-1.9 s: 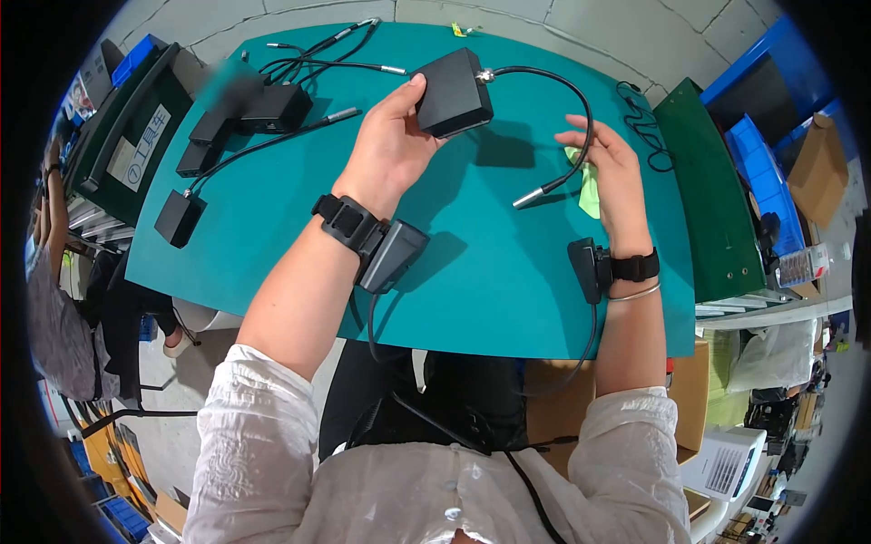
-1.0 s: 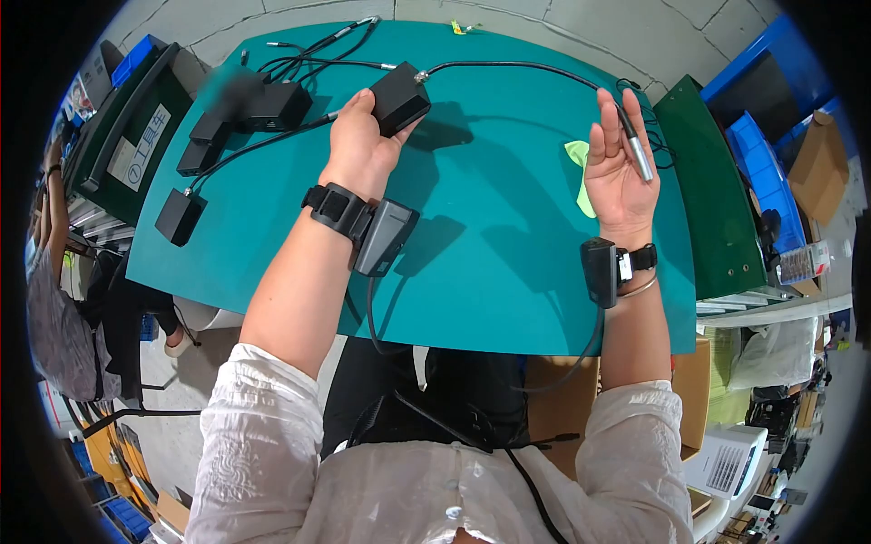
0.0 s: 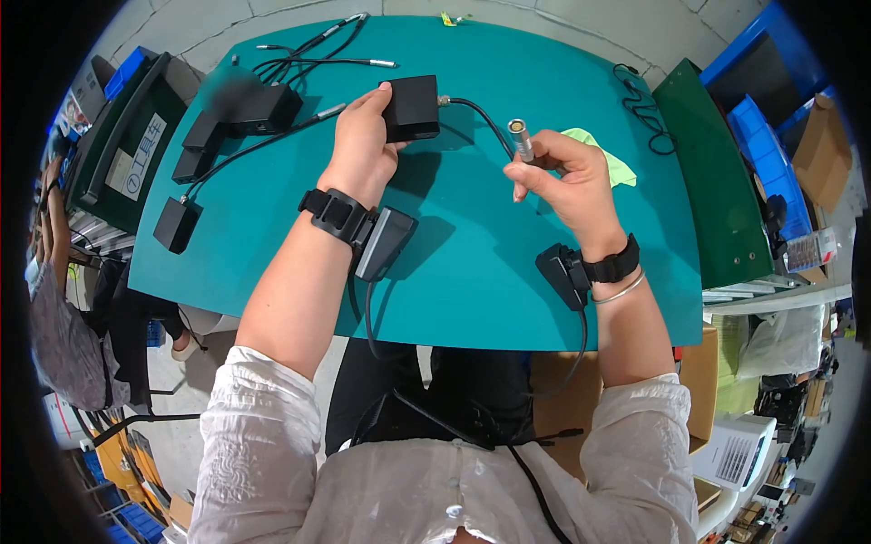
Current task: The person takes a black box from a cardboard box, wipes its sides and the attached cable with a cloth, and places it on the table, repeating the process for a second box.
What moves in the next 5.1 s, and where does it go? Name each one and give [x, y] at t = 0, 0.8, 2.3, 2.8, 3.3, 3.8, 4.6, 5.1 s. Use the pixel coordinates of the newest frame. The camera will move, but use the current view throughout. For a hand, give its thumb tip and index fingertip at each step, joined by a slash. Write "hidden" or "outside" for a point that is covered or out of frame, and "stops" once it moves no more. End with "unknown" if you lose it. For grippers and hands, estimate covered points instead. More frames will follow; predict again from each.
black box with cable: [410, 109] [467, 82] [486, 114] [530, 159] [581, 331] [674, 388] [635, 383] [608, 382]
left hand: [382, 86]/[397, 90] [461, 101]/[456, 55] [451, 90]/[477, 82] [486, 118]/[508, 100] [565, 297]/[580, 238] [580, 245]/[579, 234] [521, 176]/[538, 191] [519, 173]/[538, 189]
right hand: [505, 172]/[519, 173] [643, 114]/[630, 92] [580, 116]/[574, 114] [539, 238]/[557, 182] [578, 375]/[637, 325] [647, 412]/[696, 388] [622, 392]/[645, 386] [608, 398]/[624, 367]

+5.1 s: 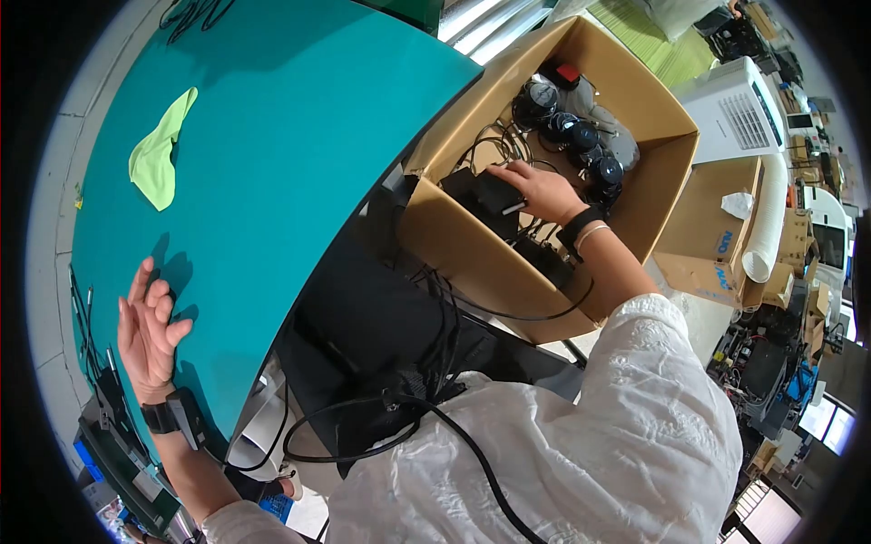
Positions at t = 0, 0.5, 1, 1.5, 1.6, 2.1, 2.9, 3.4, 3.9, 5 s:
black box with cable: [495, 194] [459, 186] hidden hidden hidden hidden hidden hidden hidden hidden
black box with cable: [110, 392] [110, 392] [110, 392] [110, 392] [110, 392] [109, 387] [107, 313] [119, 313] [121, 310] [120, 321]
light green cloth: [159, 152] [159, 152] [159, 152] [159, 152] [159, 152] [159, 152] [159, 152] [149, 172] [121, 204] [97, 350]
left hand: [123, 296]/[148, 260] [121, 296]/[150, 259] [104, 330]/[118, 295] [91, 354]/[93, 342] [94, 350]/[94, 338] [88, 356]/[86, 339] [82, 343]/[86, 306] [81, 340]/[95, 295] [89, 339]/[99, 299] [88, 343]/[88, 312]
right hand: [519, 206]/[492, 166] [491, 212]/[446, 182] [478, 171]/[468, 166] [60, 343]/[57, 325] [74, 368]/[65, 347] [113, 399]/[95, 377] [110, 337]/[76, 309] [126, 187]/[130, 155] [106, 214]/[112, 197] [107, 368]/[91, 354]

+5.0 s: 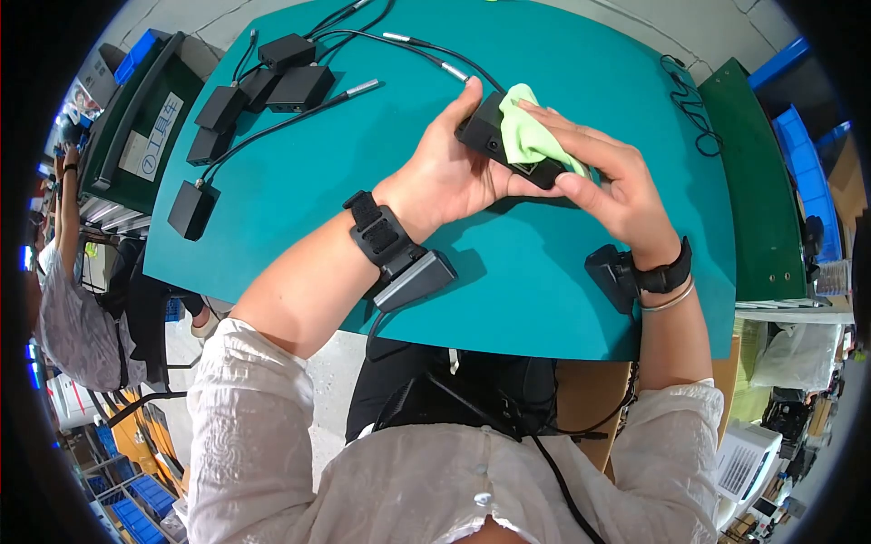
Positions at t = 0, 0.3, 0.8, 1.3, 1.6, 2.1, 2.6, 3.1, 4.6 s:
black box with cable: [509, 141] [507, 151] [500, 135] [507, 133] [492, 113] [491, 122] [528, 143] [528, 143] [540, 141]
light green cloth: [531, 133] [500, 146] [531, 153] [555, 114] [553, 106] [553, 179] [629, 108] [542, 135] [608, 119]
left hand: [473, 79]/[543, 103] [485, 91]/[539, 124] [484, 84]/[549, 111] [483, 79]/[552, 103] [457, 74]/[520, 83] [460, 71]/[524, 83] [526, 151]/[552, 99] [545, 162]/[540, 99] [540, 155]/[527, 81]
right hand: [559, 182]/[531, 124] [538, 199]/[497, 152] [578, 186]/[541, 174] [577, 130]/[556, 97] [566, 137]/[550, 104] [569, 175]/[560, 165] [659, 107]/[644, 95] [564, 168]/[538, 123] [615, 125]/[613, 103]

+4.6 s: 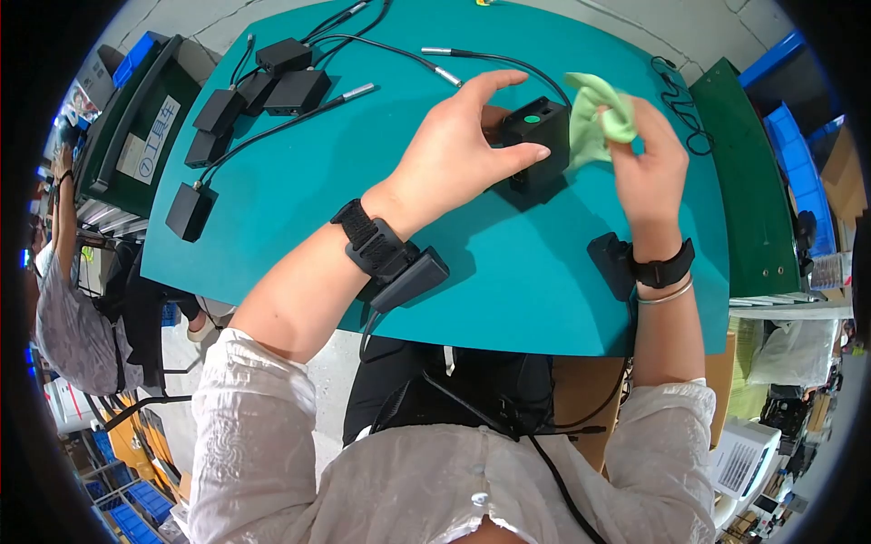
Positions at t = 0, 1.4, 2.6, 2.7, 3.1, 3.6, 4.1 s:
black box with cable: [532, 141] [514, 118] [430, 90] [426, 89] [411, 90] [417, 91] [424, 92]
light green cloth: [597, 118] [619, 135] [636, 142] stops
left hand: [532, 155]/[519, 83] [480, 80]/[510, 79] [406, 59]/[425, 56] [400, 60]/[418, 55] [385, 64]/[396, 59] [386, 64]/[397, 59] [391, 64]/[403, 59]
right hand: [605, 124]/[603, 103] [626, 130]/[623, 132] [709, 108]/[686, 89] [708, 107]/[685, 88] [673, 99]/[654, 80] [638, 109]/[622, 89] [585, 149]/[575, 122]

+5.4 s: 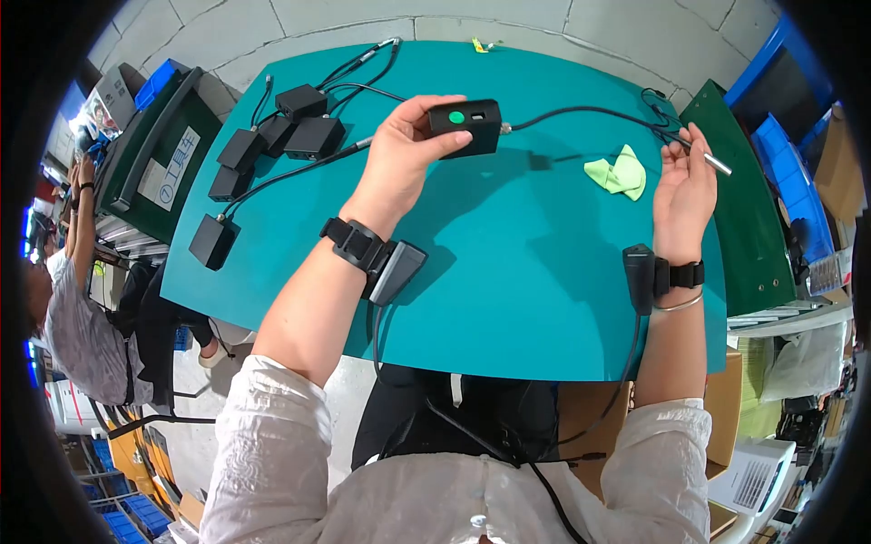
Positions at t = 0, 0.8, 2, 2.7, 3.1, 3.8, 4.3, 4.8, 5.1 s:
black box with cable: [464, 129] [482, 137] [531, 187] [764, 378] [654, 453] [616, 434] hidden hidden hidden
left hand: [465, 136]/[459, 99] [481, 155]/[483, 122] [498, 144]/[519, 166] [490, 150]/[516, 176] [494, 159]/[507, 164] [476, 149]/[492, 150] [484, 154]/[502, 160] [491, 163]/[517, 173] [466, 146]/[480, 146]
right hand: [702, 141]/[690, 124] [699, 144]/[679, 135] [581, 194]/[581, 191] [762, 406]/[772, 393] [670, 469]/[668, 462] [627, 440]/[624, 436] [652, 449]/[645, 437] [720, 391]/[720, 382] [698, 256]/[686, 242]

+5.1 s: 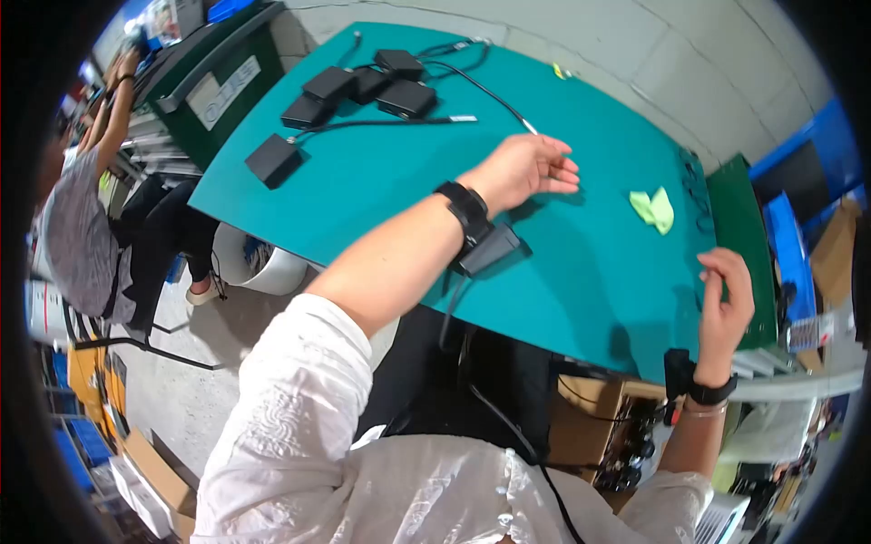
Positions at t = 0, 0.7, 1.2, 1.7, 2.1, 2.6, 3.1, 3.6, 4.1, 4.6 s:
black box with cable: [399, 64] [399, 64] [386, 73] [547, 35] [636, 159] [605, 172] [568, 140] [532, 94] [577, 148] [568, 177]
light green cloth: [653, 209] [653, 209] [653, 209] [653, 209] [653, 209] [653, 209] [653, 209] [636, 191] [633, 188] [586, 152]
left hand: [558, 148]/[566, 152] [406, 60]/[396, 56] [421, 78]/[396, 60] [563, 51]/[537, 12] [659, 164]/[634, 127] [591, 129]/[611, 157] [554, 118]/[593, 137] [499, 73]/[560, 82] [550, 108]/[590, 138] [571, 134]/[592, 151]
right hand: [716, 271]/[710, 258] [449, 63]/[450, 54] [535, 97]/[533, 90] [625, 149]/[610, 143] [668, 166]/[645, 155] [643, 156]/[618, 148] [633, 173]/[625, 173] [638, 207]/[643, 198] [674, 175]/[668, 169] [597, 185]/[593, 139]

